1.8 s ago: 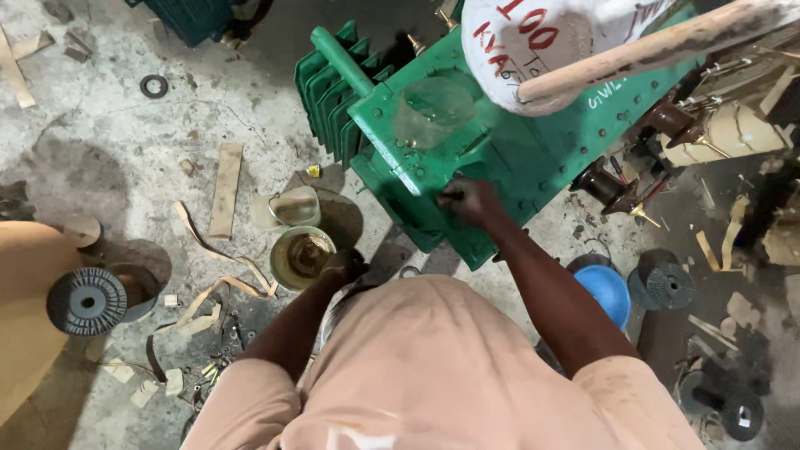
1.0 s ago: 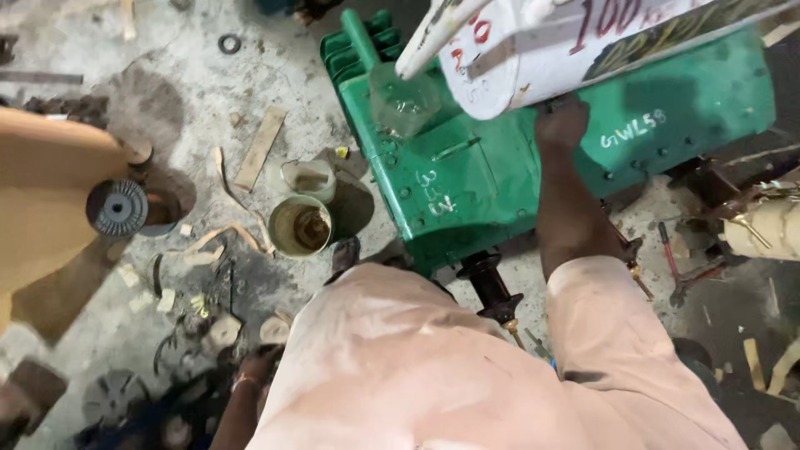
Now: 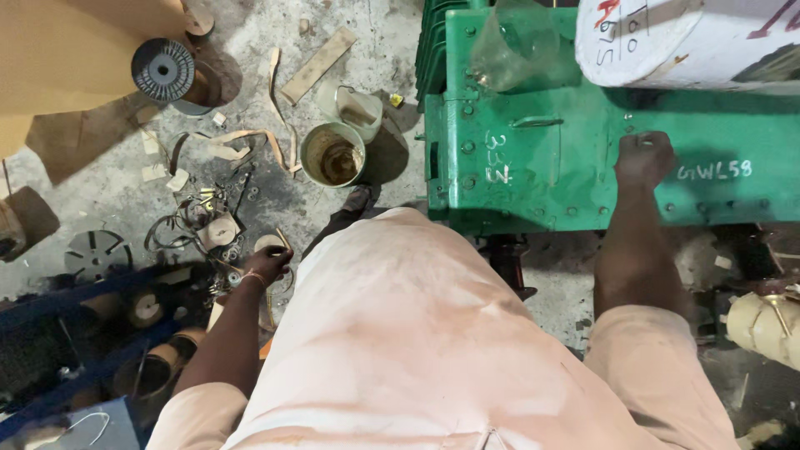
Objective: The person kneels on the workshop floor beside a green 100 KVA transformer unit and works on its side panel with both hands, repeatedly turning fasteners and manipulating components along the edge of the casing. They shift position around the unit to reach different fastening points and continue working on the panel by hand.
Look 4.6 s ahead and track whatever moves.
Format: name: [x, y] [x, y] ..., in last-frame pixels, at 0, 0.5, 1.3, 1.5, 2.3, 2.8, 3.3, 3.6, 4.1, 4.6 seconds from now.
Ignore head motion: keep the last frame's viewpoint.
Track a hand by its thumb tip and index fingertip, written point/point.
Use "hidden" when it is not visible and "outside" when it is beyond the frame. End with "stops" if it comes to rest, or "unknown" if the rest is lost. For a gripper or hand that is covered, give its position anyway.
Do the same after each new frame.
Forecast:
left hand: [295, 248]/[293, 249] [290, 246]/[287, 246] [292, 259]/[287, 261] [296, 239]/[291, 240] [424, 144]/[425, 151] [471, 122]/[471, 125] [469, 136]/[459, 135] stops
right hand: [634, 121]/[644, 123] [673, 159]/[656, 160] [613, 174]/[630, 184] [622, 178]/[631, 183] [463, 135]/[467, 127] [465, 129]/[467, 128] [458, 131]/[464, 126] [459, 131]/[463, 127] stops

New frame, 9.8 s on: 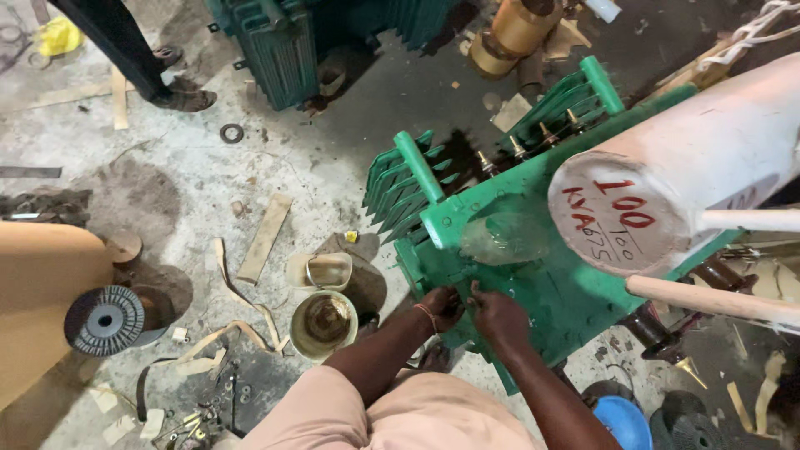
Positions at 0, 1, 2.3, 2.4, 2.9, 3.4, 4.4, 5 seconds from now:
left hand: [464, 282]/[458, 289] [465, 278]/[455, 282] [465, 282]/[459, 286] [466, 282]/[457, 287] [463, 275]/[461, 275] [471, 276]/[472, 279] [465, 280]/[470, 281] [465, 280]/[460, 288]

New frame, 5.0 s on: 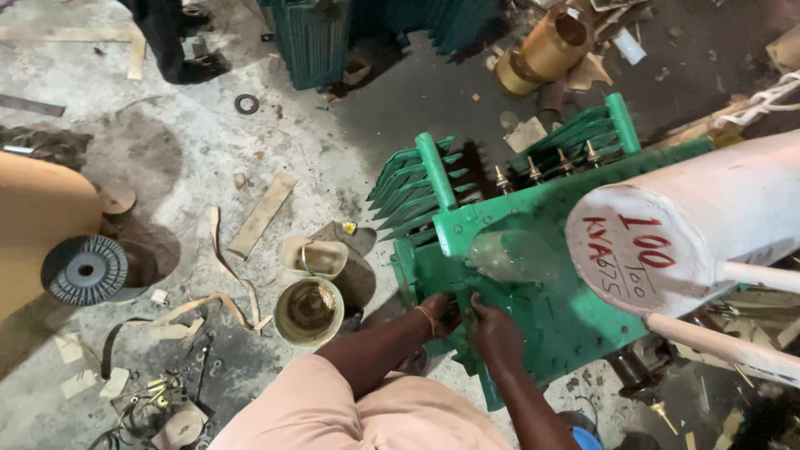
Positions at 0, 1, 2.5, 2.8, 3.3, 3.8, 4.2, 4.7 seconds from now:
left hand: [461, 290]/[455, 297] [465, 288]/[460, 294] [466, 289]/[456, 295] [461, 290]/[463, 294] [464, 285]/[457, 291] [449, 285]/[444, 297] [447, 290]/[459, 303] [405, 272]/[415, 272]
right hand: [468, 311]/[470, 302] [468, 310]/[470, 302] [468, 310]/[470, 304] [468, 310]/[470, 304] [468, 310]/[469, 304] [472, 313]/[474, 302] [443, 327]/[447, 300] [474, 312]/[470, 297]

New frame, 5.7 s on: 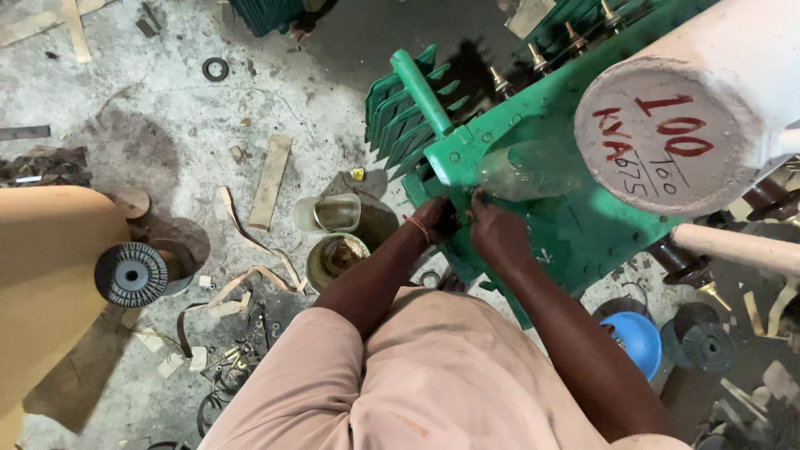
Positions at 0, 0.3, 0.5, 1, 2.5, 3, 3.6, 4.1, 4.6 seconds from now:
left hand: [454, 191]/[454, 200] [458, 192]/[457, 199] [460, 189]/[456, 198] [460, 185]/[457, 199] [470, 185]/[478, 191] [466, 185]/[466, 196] [462, 188]/[462, 194] [467, 189]/[459, 200] [469, 191]/[460, 201]

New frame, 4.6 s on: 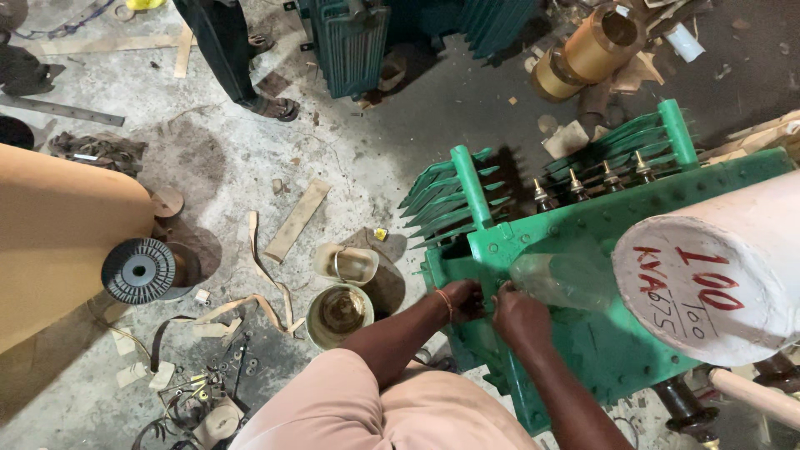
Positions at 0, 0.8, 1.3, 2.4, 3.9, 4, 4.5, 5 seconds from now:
left hand: [491, 280]/[481, 287] [493, 283]/[487, 285] [489, 278]/[492, 282] [485, 281]/[484, 291] [493, 270]/[496, 278] [493, 271]/[493, 280] [486, 274]/[492, 282] [471, 283]/[466, 285]
right hand: [496, 299]/[509, 290] [496, 299]/[509, 286] [496, 299]/[507, 288] [495, 300]/[506, 288] [495, 289]/[504, 286] [493, 288]/[497, 288] [484, 303]/[488, 300] [476, 296]/[477, 296]

